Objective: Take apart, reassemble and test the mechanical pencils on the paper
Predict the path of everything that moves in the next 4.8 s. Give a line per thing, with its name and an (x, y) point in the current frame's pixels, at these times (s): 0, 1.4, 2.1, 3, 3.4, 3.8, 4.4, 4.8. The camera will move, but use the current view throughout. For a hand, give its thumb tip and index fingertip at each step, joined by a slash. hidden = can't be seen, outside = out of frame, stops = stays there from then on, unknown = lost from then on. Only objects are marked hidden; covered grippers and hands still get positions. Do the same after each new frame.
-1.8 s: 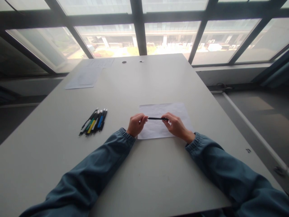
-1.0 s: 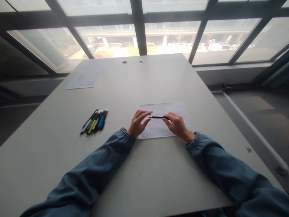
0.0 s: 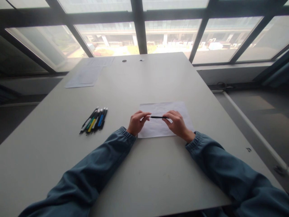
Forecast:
black pen barrel: (161, 118) (174, 111) stops
thin pen refill: hidden (154, 113) (156, 117) (165, 115) (164, 117) stops
right hand: (163, 119)/(162, 119) (175, 111)/(174, 111) (174, 111)/(171, 110) (170, 115)/(168, 117) (167, 118)/(167, 119) (167, 119)/(167, 120) (168, 116)/(168, 119) (168, 115)/(168, 119)

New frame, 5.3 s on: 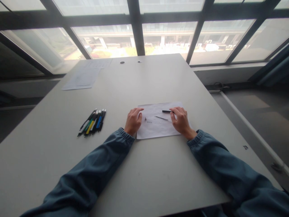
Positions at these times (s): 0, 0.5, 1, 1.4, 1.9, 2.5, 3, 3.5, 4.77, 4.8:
thin pen refill: (163, 118) (163, 118) (163, 118) (163, 118) (163, 118) (162, 118) (161, 119) (160, 119) (157, 122) (157, 122)
left hand: (141, 113)/(145, 110) (141, 114)/(144, 111) (143, 113)/(146, 111) (150, 120)/(150, 120) (151, 122)/(150, 121) (150, 121)/(150, 122) (150, 119)/(149, 119) (150, 119)/(150, 119) (152, 122)/(152, 123) (152, 122)/(152, 123)
right hand: (171, 113)/(168, 111) (171, 114)/(167, 114) (170, 115)/(167, 114) (169, 115)/(167, 115) (167, 117)/(166, 118) (165, 120)/(166, 121) (165, 119)/(166, 121) (165, 119)/(166, 121) (161, 123)/(161, 124) (161, 123)/(161, 124)

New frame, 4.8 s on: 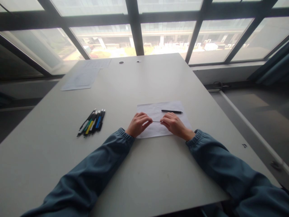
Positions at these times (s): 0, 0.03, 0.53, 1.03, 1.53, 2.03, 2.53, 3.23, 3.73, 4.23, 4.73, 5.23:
thin pen refill: (157, 122) (157, 122) (157, 121) (161, 116) (161, 116) (159, 118) (157, 119) (156, 121) (155, 119) (154, 117) (152, 113) (151, 113)
small metal spring: hidden hidden (151, 121) (155, 115) (155, 115) (153, 117) hidden hidden hidden hidden hidden hidden
left hand: (152, 122)/(152, 122) (152, 122)/(152, 122) (153, 124)/(153, 117) (148, 118)/(145, 113) (148, 117)/(148, 117) (150, 118)/(149, 117) (151, 119)/(150, 118) (152, 122)/(153, 122) (150, 120)/(151, 121) (149, 119)/(150, 119) (146, 116)/(147, 116) (146, 116)/(146, 116)
right hand: (161, 123)/(160, 124) (161, 123)/(160, 124) (161, 122)/(162, 124) (165, 117)/(164, 120) (164, 118)/(164, 120) (163, 119)/(163, 121) (162, 120)/(162, 122) (162, 121)/(162, 123) (174, 109)/(170, 107) (171, 112)/(169, 110) stops

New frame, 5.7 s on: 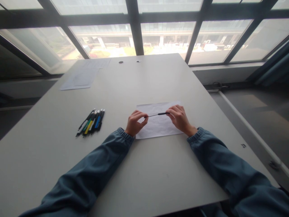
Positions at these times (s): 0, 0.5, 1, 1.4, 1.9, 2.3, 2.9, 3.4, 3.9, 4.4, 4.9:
black pen barrel: (168, 113) (163, 118) (162, 119) (161, 120) (161, 120) stops
left hand: (148, 117)/(149, 118) (149, 119)/(150, 120) (151, 120)/(151, 121) (151, 121)/(151, 118) (153, 122)/(151, 121) (153, 122)/(151, 121) (152, 123)/(151, 121) (153, 123)/(152, 122) (153, 123)/(152, 122) (153, 126)/(151, 113) (150, 121)/(146, 126)
right hand: (167, 114)/(166, 114) (163, 119)/(161, 119) (162, 120)/(161, 120) (162, 120)/(160, 121) (161, 121)/(160, 121) (161, 122)/(160, 122) (160, 123)/(159, 123) (160, 124)/(159, 122) (160, 124)/(159, 124) stops

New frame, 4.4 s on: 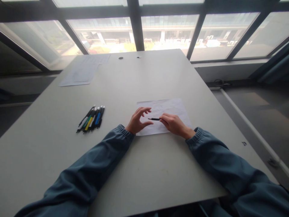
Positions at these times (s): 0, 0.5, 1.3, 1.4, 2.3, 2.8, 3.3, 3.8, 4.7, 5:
black pen barrel: (161, 119) (161, 120) (161, 119) (161, 119) (161, 119) (162, 119) (162, 119) (162, 119) (163, 112) (172, 108)
small pen tip cone: (149, 119) (150, 118) (150, 117) (150, 117) (150, 118) (151, 118) (150, 118) (151, 118) (148, 114) (161, 113)
left hand: (153, 123)/(151, 110) (151, 118)/(146, 123) (153, 121)/(153, 114) (153, 120)/(152, 113) (151, 118)/(148, 122) (152, 119)/(153, 117) (151, 117)/(147, 123) (152, 119)/(151, 119) (149, 115)/(148, 115) (144, 111)/(146, 111)
right hand: (160, 121)/(159, 122) (160, 121)/(159, 122) (160, 120)/(160, 121) (160, 120)/(160, 121) (160, 121)/(160, 121) (161, 120)/(160, 121) (160, 121)/(160, 121) (160, 121)/(160, 121) (166, 112)/(165, 111) (177, 102)/(176, 106)

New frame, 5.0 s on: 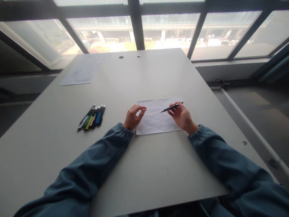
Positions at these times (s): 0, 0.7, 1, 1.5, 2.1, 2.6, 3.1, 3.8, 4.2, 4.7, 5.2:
black pen barrel: (173, 107) (175, 114) (178, 115) (174, 106) (178, 111) (176, 110) (171, 112) (170, 112) (175, 110) (177, 108) (167, 112)
small pen tip cone: (162, 112) (166, 123) (170, 125) (160, 103) (163, 110) (161, 111) hidden hidden (164, 117) (162, 109) (153, 115)
white sheet of paper: (163, 116) (166, 121) stops
left hand: (145, 110)/(147, 110) (151, 125)/(153, 114) (152, 128)/(155, 115) stops
right hand: (178, 101)/(176, 105) (184, 99)/(181, 110) (180, 100)/(174, 104) (179, 101)/(172, 106) (166, 109)/(167, 110) (162, 109)/(164, 112) (159, 116)/(164, 117) (160, 116)/(164, 118) (162, 111)/(167, 114) (171, 106)/(170, 108) (163, 112)/(162, 112)

